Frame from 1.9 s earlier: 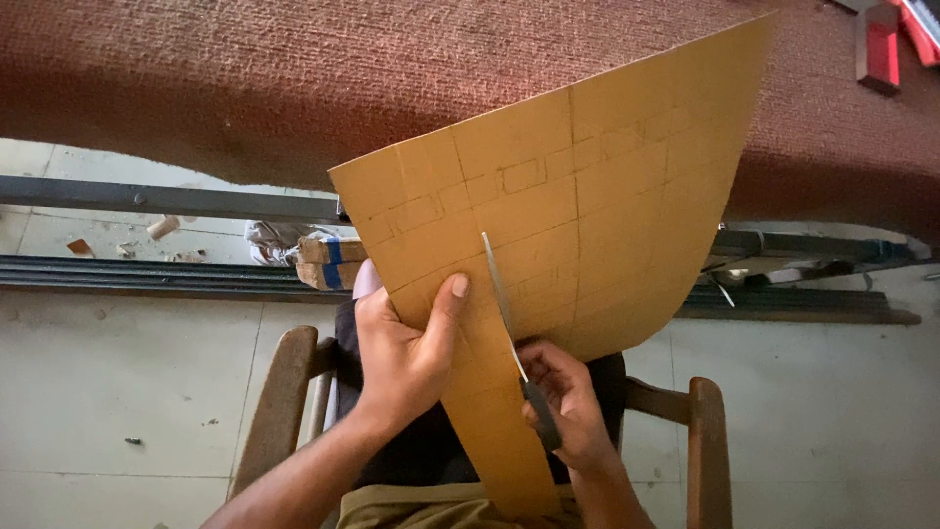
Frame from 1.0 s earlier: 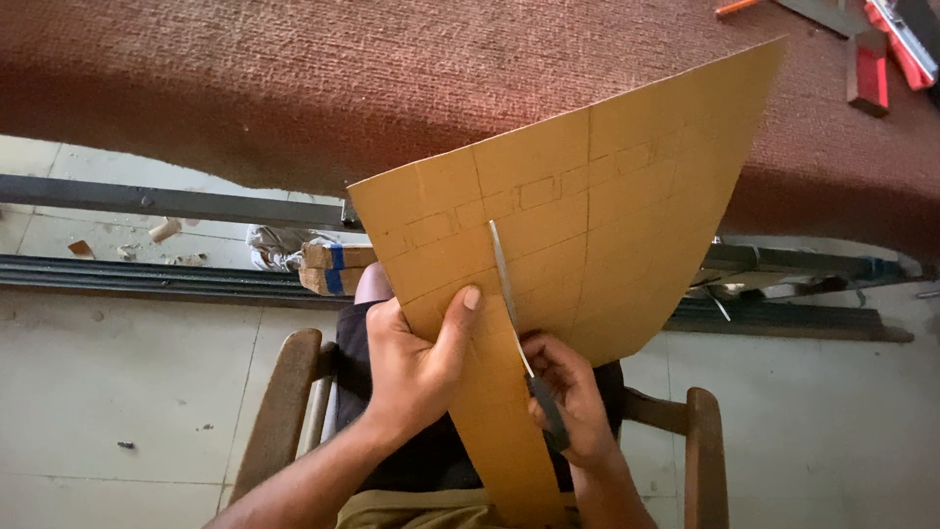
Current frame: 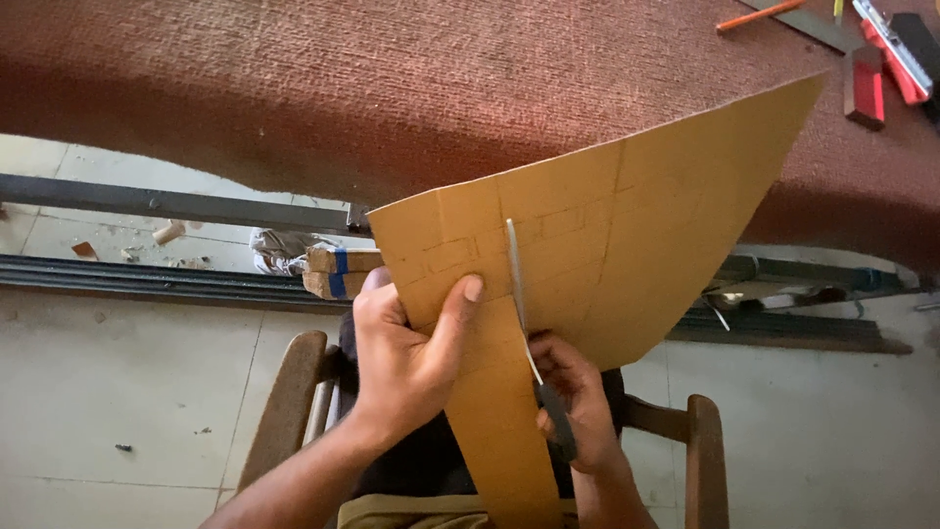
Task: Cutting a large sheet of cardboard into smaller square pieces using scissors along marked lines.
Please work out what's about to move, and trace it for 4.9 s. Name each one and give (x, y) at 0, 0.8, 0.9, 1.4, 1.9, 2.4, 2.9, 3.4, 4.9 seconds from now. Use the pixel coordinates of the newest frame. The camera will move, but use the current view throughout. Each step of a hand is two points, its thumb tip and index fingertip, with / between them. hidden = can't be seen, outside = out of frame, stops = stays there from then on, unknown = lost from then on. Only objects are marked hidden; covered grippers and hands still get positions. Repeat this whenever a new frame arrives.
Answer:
black-handled scissors: (536, 372) (534, 369) (537, 370) (534, 360) (537, 361) (533, 347) (525, 334) (582, 280) (730, 320)
large cardboard sheet with pencil grid: (580, 264) (582, 268) (587, 271) (588, 274) (593, 273) (593, 278) (589, 272) (556, 204) (653, 224)
long cardboard strip: hidden hidden hidden hidden hidden hidden hidden (462, 343) outside
left hand: (474, 284)/(450, 334) (473, 289)/(437, 347) (475, 293)/(447, 348) (473, 294)/(430, 354) (477, 296)/(444, 357) (478, 300)/(442, 362) (471, 297)/(450, 349) (448, 253)/(451, 257) outside
right hand: (549, 420)/(518, 373) (539, 405)/(518, 379) (547, 412)/(510, 370) (537, 402)/(511, 357) (544, 407)/(506, 362) (540, 389)/(504, 349) (528, 373)/(510, 355) (562, 338)/(550, 311) (696, 332)/(708, 337)

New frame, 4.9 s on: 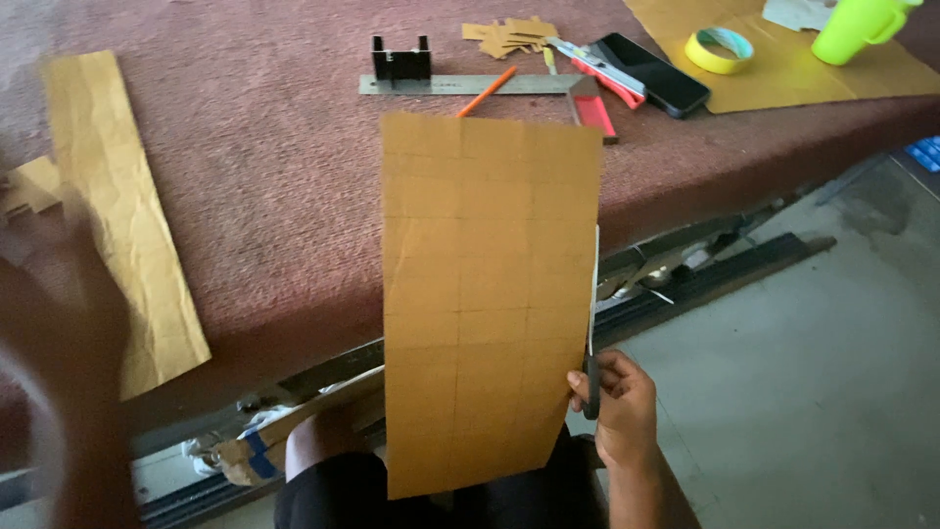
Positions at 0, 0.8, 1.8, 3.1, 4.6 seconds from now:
black-handled scissors: (592, 350) (618, 386) (554, 396) (445, 455) (442, 452)
large cardboard sheet with pencil grid: (489, 294) (350, 291) (326, 259) (323, 262) (341, 262)
left hand: (67, 208)/(59, 234) (359, 397)/(360, 375) (335, 425)/(346, 405) (371, 405)/(377, 387) (371, 402)/(370, 383)
right hand: (569, 375)/(583, 373) (596, 422)/(599, 401) (534, 435)/(522, 403) (458, 507)/(438, 472) (446, 500)/(440, 484)

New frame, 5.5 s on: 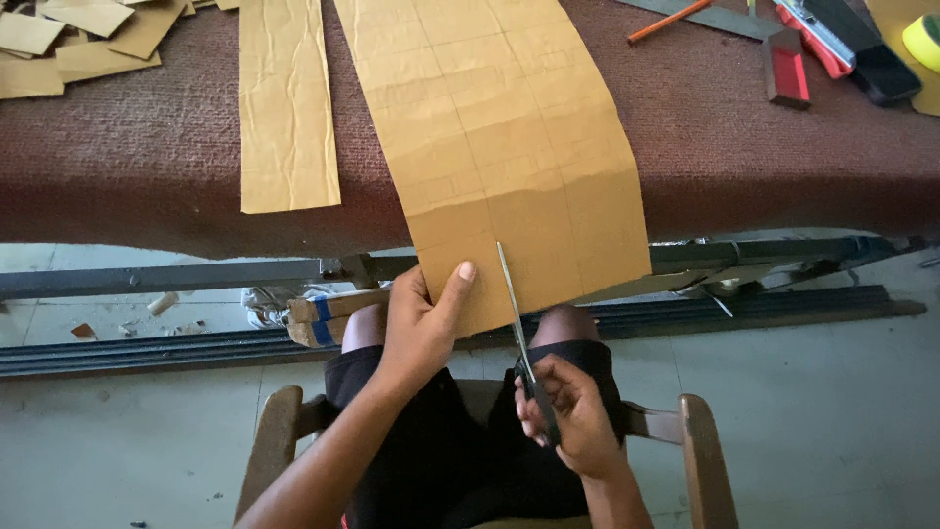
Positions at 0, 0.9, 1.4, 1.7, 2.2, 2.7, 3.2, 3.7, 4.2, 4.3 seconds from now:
black-handled scissors: (526, 359) (541, 350) (541, 355) (539, 354) (537, 369) (561, 361) (544, 378) (536, 379) stops
large cardboard sheet with pencil grid: (499, 151) (514, 173) (522, 177) (523, 176) (538, 176) (582, 183) (503, 185) (503, 198) stops
left hand: (468, 269)/(480, 268) (495, 309)/(502, 310) (499, 315)/(509, 308) (498, 315)/(508, 307) (499, 308)/(506, 299) (527, 343)/(529, 341) (472, 288)/(479, 278) (480, 292)/(485, 294) (475, 289)/(481, 283) (474, 288)/(480, 284)
right hand: (521, 399)/(516, 391) (541, 388)/(525, 359) (539, 389)/(525, 374) (536, 387)/(525, 379) (530, 398)/(546, 326) (564, 397)/(545, 361) (548, 417)/(541, 381) (549, 416)/(515, 381) (546, 409)/(523, 392) (543, 410)/(523, 395)

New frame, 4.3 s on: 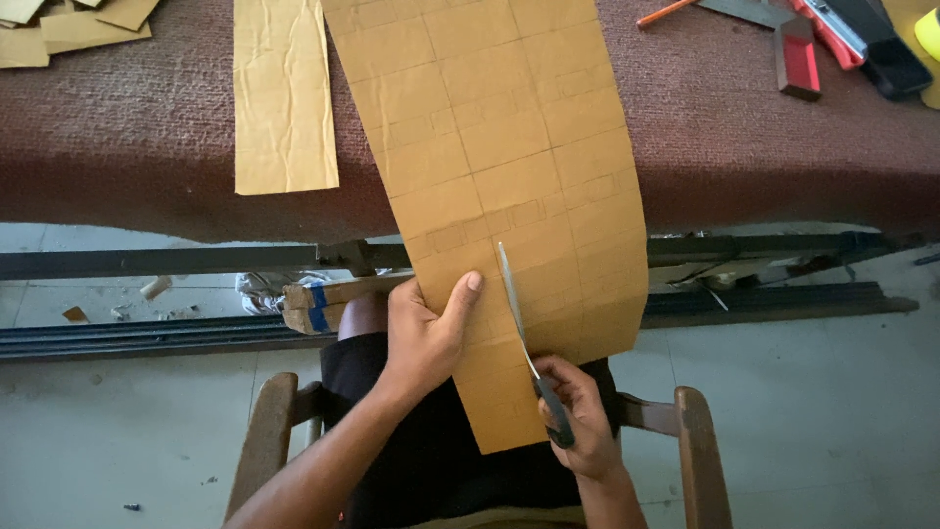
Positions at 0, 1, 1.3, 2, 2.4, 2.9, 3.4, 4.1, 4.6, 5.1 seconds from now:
large cardboard sheet with pencil grid: (502, 184) (520, 188) (532, 195) (499, 203) (498, 201) (499, 200) (513, 205) (506, 210) (507, 225) (508, 222)
left hand: (474, 277)/(480, 273) (487, 291)/(492, 295) (498, 303)/(504, 296) (466, 272)/(472, 286) (467, 273)/(471, 283) (467, 272)/(473, 283) (481, 286)/(489, 289) (470, 281)/(479, 282) (469, 278)/(477, 285) (470, 279)/(478, 291)
right hand: (541, 401)/(521, 385) (535, 393)/(529, 385) (549, 394)/(531, 379) (534, 405)/(505, 371) (531, 397)/(508, 379) (524, 394)/(517, 389) (536, 389)/(515, 370) (526, 389)/(522, 391) (529, 398)/(507, 376) (525, 392)/(518, 388)

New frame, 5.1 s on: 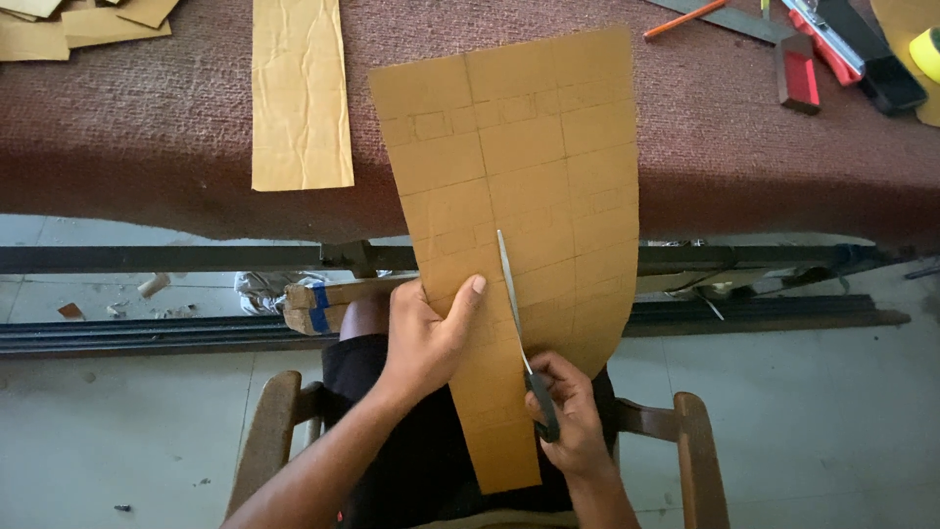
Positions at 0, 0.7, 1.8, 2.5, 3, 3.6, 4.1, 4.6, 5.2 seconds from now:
black-handled scissors: (527, 363) (532, 375) (530, 381) (531, 380) (527, 379) (543, 393) (542, 386) (540, 379) (551, 394)
large cardboard sheet with pencil grid: (517, 225) (512, 243) (510, 248) (528, 259) (526, 255) (520, 263) (542, 271) (532, 272) (547, 273)
left hand: (478, 280)/(486, 293) (472, 281)/(476, 286) (467, 278)/(470, 278) (482, 289)/(483, 303) (478, 287)/(477, 309) (471, 291)/(474, 290) (486, 300)/(487, 310) (483, 297)/(484, 318) (463, 294)/(462, 276)
right hand: (530, 394)/(522, 390) (541, 410)/(512, 380) (544, 414)/(514, 387) (546, 421)/(509, 380) (535, 411)/(510, 386) (558, 426)/(521, 384) (555, 420)/(521, 375) (547, 407)/(523, 379) (568, 423)/(554, 392)

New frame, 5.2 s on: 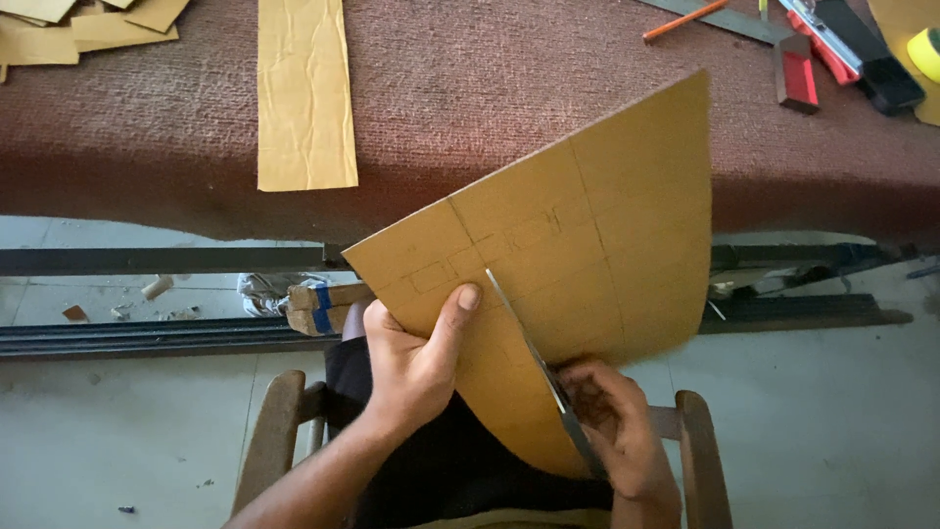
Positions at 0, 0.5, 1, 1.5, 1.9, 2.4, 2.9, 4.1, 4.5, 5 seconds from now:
large cardboard sheet with pencil grid: (551, 272) (546, 286) (554, 290) (558, 292) (563, 295) (565, 300) (562, 313) stops
left hand: (468, 293)/(466, 276) (481, 297)/(486, 297) (486, 302)/(492, 298) (489, 307)/(496, 307) (490, 311)/(495, 305) (492, 316)/(499, 315) (462, 308)/(458, 344) (470, 316)/(457, 362) stops
right hand: (572, 421)/(557, 391) (562, 425)/(527, 380) (557, 432)/(533, 380) (567, 427)/(546, 389) (562, 426)/(539, 389) (568, 422)/(537, 390) (558, 435)/(538, 392) (559, 422)/(535, 388) (551, 416)/(535, 388) (550, 413)/(538, 385)

